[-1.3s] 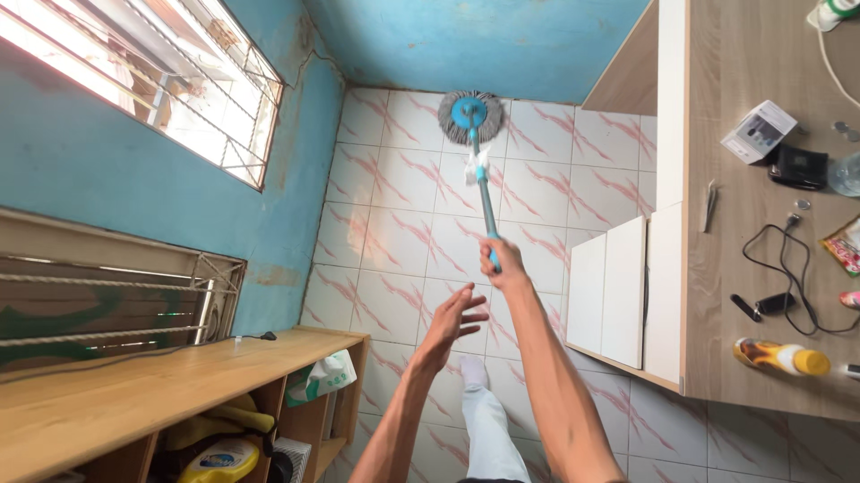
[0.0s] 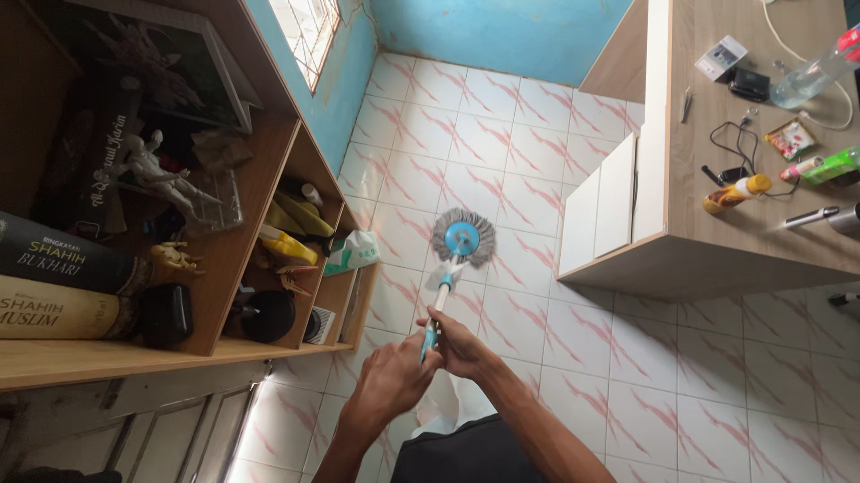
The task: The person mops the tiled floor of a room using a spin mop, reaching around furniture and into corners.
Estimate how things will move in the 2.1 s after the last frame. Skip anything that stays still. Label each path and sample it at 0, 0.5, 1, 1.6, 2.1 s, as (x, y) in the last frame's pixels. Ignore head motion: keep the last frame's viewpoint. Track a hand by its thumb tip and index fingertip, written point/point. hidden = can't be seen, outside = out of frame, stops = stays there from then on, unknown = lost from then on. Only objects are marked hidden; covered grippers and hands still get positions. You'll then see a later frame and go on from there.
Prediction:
spin mop with blue and grey head: (447, 275) (471, 240) (515, 106) (505, 89) (462, 222)
left hand: (433, 352)/(423, 339) (471, 325)/(472, 313) (526, 166)/(523, 163) (502, 157)/(490, 150) (460, 290)/(448, 283)
right hand: (434, 307)/(421, 323) (458, 282)/(457, 292) (517, 165)/(505, 177) (505, 145)/(495, 155) (438, 253)/(438, 262)

